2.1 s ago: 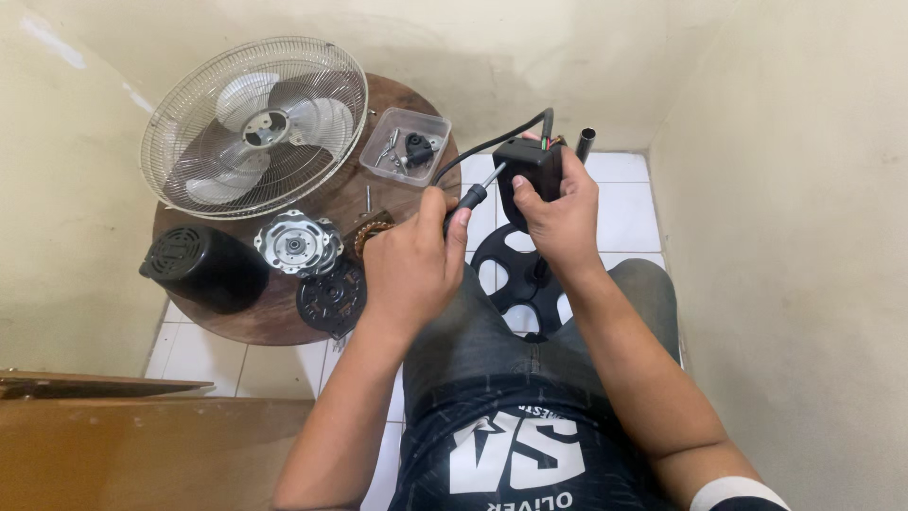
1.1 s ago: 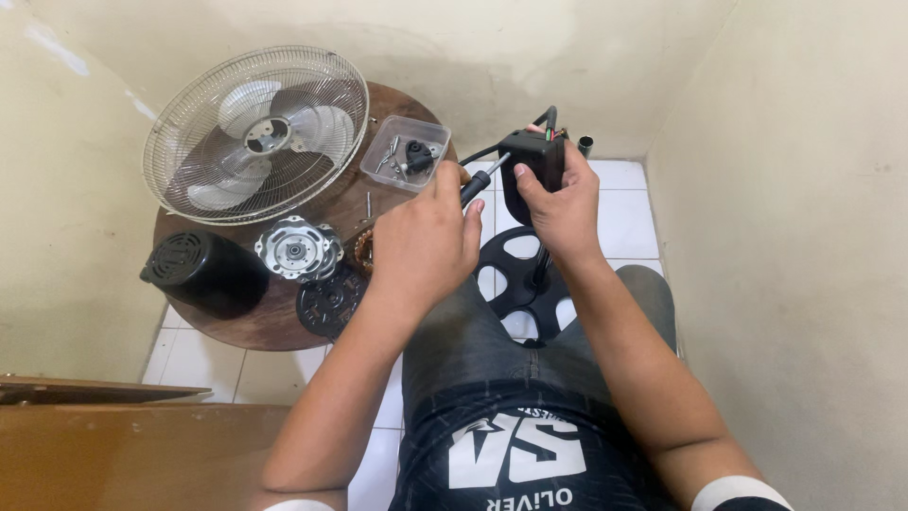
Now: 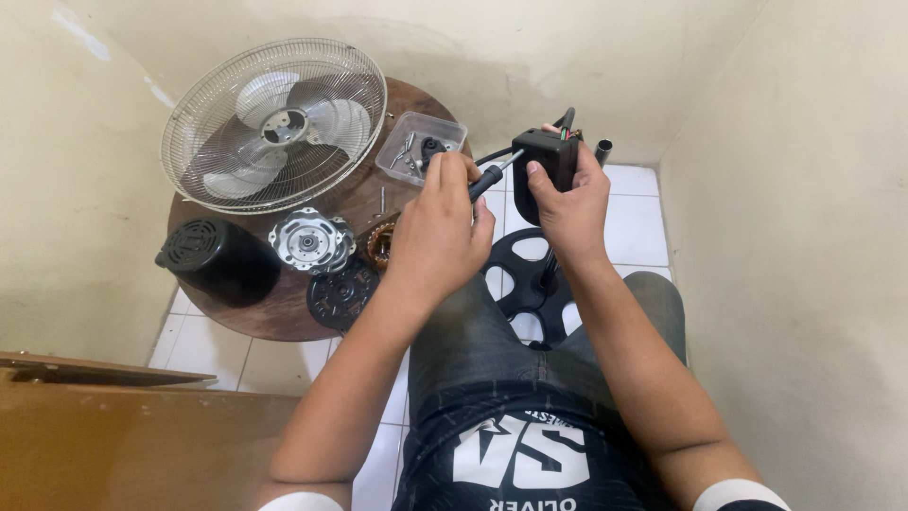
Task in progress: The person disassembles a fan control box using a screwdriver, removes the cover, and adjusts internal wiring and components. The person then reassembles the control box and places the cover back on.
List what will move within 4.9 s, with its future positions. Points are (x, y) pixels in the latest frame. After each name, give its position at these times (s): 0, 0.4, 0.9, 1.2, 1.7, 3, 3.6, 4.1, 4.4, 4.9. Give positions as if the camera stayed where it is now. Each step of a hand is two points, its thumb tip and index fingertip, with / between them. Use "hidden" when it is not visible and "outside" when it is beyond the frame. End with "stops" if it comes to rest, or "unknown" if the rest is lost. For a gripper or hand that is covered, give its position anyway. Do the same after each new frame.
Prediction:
black-handled screwdriver: (485, 180) (489, 174) (491, 173) (490, 169) (493, 169) (492, 166) (490, 164) (498, 163) (500, 170) (494, 165)
left hand: (485, 200)/(471, 172) (485, 195)/(481, 178) (488, 196)/(475, 175) (487, 185)/(468, 183) (499, 184)/(481, 173) (486, 197)/(473, 167) (485, 184)/(467, 167) (488, 186)/(484, 164) (502, 188)/(477, 182) (491, 181)/(477, 167)

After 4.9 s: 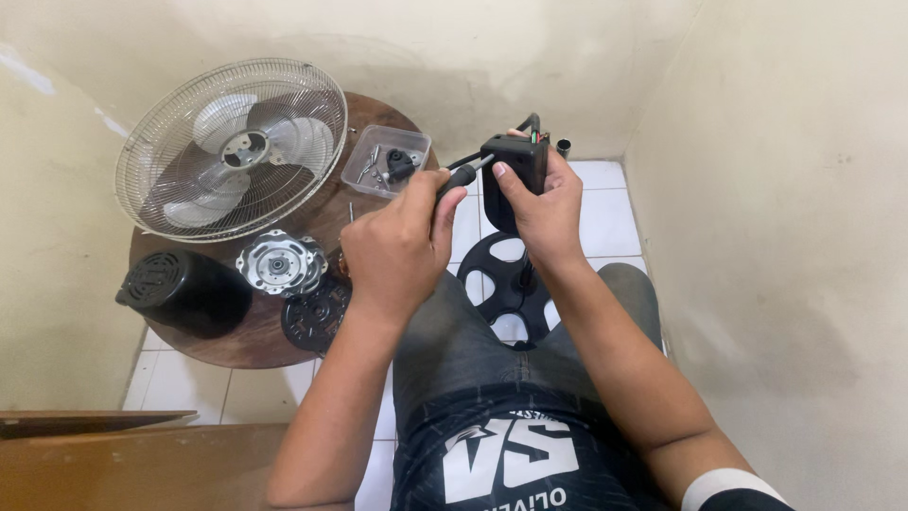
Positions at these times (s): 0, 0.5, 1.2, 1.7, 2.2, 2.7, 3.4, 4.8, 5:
left hand: (459, 192)/(444, 179) (460, 193)/(441, 182) (461, 197)/(474, 157) (468, 191)/(467, 160) (459, 197)/(450, 170) (450, 193)/(448, 147) (456, 186)/(448, 146) (463, 201)/(457, 174) (445, 199)/(430, 164)

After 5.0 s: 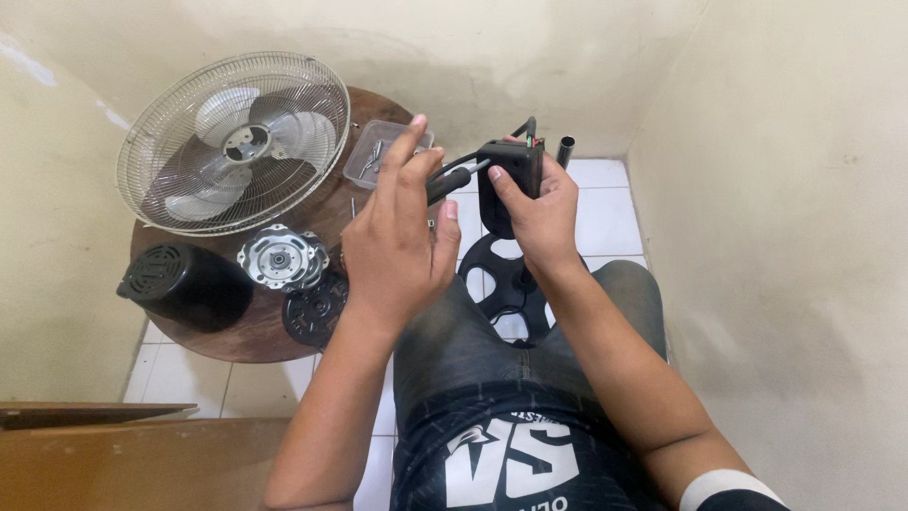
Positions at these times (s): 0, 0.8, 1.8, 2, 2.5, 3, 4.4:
black fan control box: (509, 180) (510, 181) (522, 161) stops
black-handled screwdriver: (453, 180) (452, 182) (438, 208) (452, 217) (468, 214) stops
left hand: (447, 199)/(432, 163) (440, 201)/(441, 163) (415, 213)/(416, 204) (433, 223)/(433, 210) (470, 225)/(461, 213) (468, 229)/(457, 215) (466, 240)/(465, 199)
right hand: (493, 169)/(501, 142) (493, 169)/(501, 143) (517, 134)/(517, 116) (521, 129)/(516, 117) (513, 138)/(521, 109) (520, 135)/(527, 111) (519, 140)/(528, 112)

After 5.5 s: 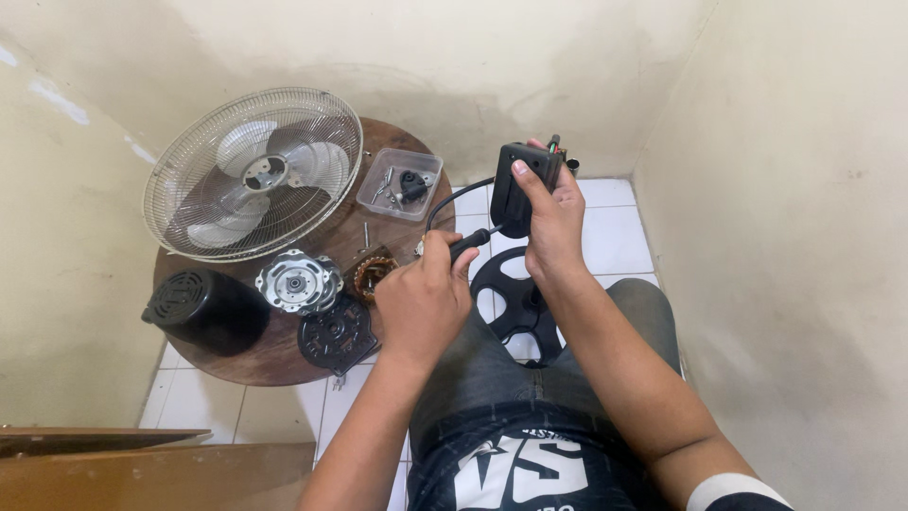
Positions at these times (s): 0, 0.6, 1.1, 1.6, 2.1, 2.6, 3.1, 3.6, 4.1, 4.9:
left hand: (473, 249)/(455, 244) (472, 251)/(467, 239) (476, 247)/(460, 227) (466, 258)/(465, 240) (466, 248)/(437, 241) (469, 244)/(451, 240) stops

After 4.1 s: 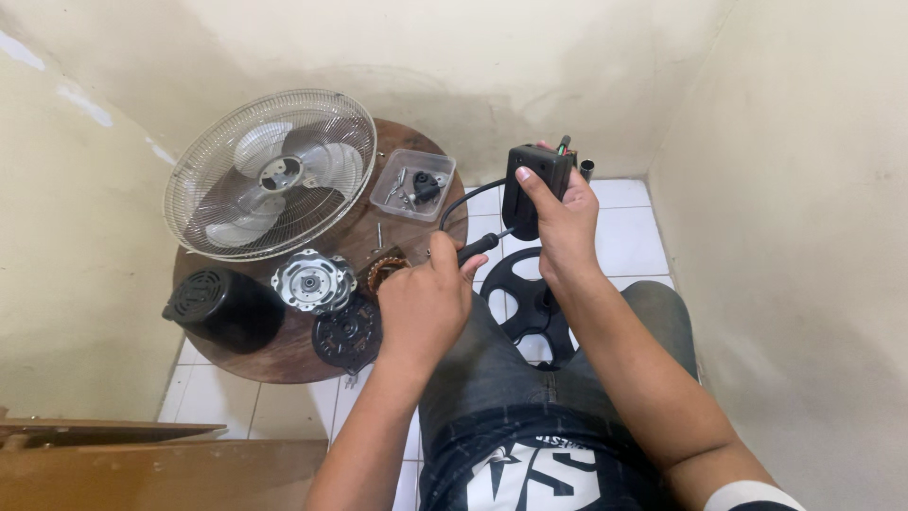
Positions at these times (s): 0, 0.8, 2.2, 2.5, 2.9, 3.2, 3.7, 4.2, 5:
black-handled screwdriver: (481, 246) (479, 241) (480, 229) (481, 233) (478, 249) (472, 249) (466, 246) (462, 249) (457, 252)
left hand: (482, 256)/(451, 252) (471, 250)/(455, 246) (482, 238)/(447, 237) (479, 255)/(460, 229) (466, 249)/(453, 265) (469, 263)/(452, 249) (456, 267)/(445, 247) (440, 254)/(424, 231) (444, 269)/(440, 240)
right hand: (523, 173)/(535, 146) (522, 170)/(535, 144) (536, 163)/(551, 140) (524, 169)/(548, 135) (513, 176)/(536, 141) stops

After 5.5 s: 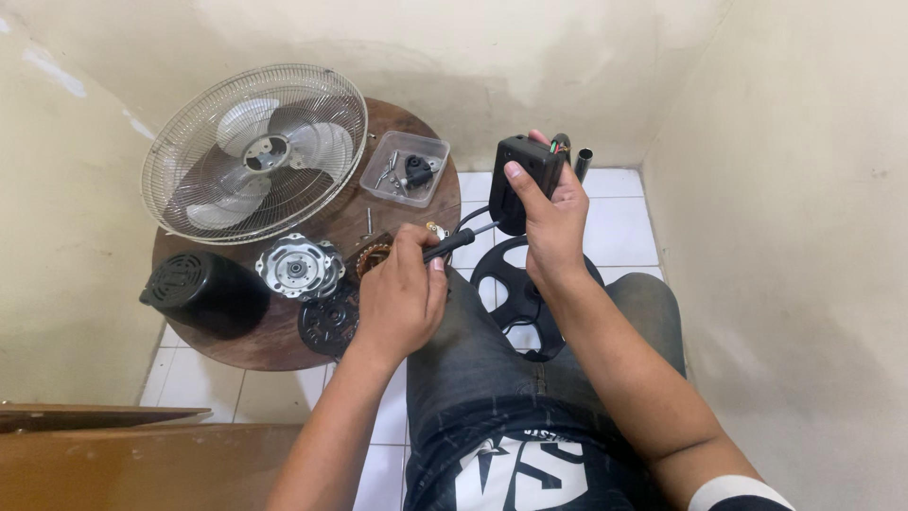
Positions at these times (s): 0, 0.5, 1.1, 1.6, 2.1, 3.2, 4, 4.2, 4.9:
black fan control box: (524, 182) (526, 180) (520, 151) (516, 155) (514, 158) (523, 151) (521, 151) (522, 153) (523, 145)
black-handled screwdriver: (455, 241) (457, 240) (454, 202) (458, 203) (457, 205) (458, 200) (459, 201) (458, 200) (459, 190)
left hand: (441, 258)/(432, 236) (436, 254)/(434, 226) (442, 215)/(441, 192) (443, 212)/(445, 186) (446, 216)/(437, 195) (447, 202)/(447, 188) (456, 211)/(446, 193) (453, 209)/(444, 193) (448, 201)/(437, 191)
right hand: (511, 166)/(529, 133) (512, 165)/(530, 130) (514, 134)/(529, 102) (512, 134)/(519, 110) (508, 148)/(517, 118) (519, 135)/(520, 126) (520, 134)/(519, 126) (519, 134)/(518, 126) (534, 118)/(523, 113)

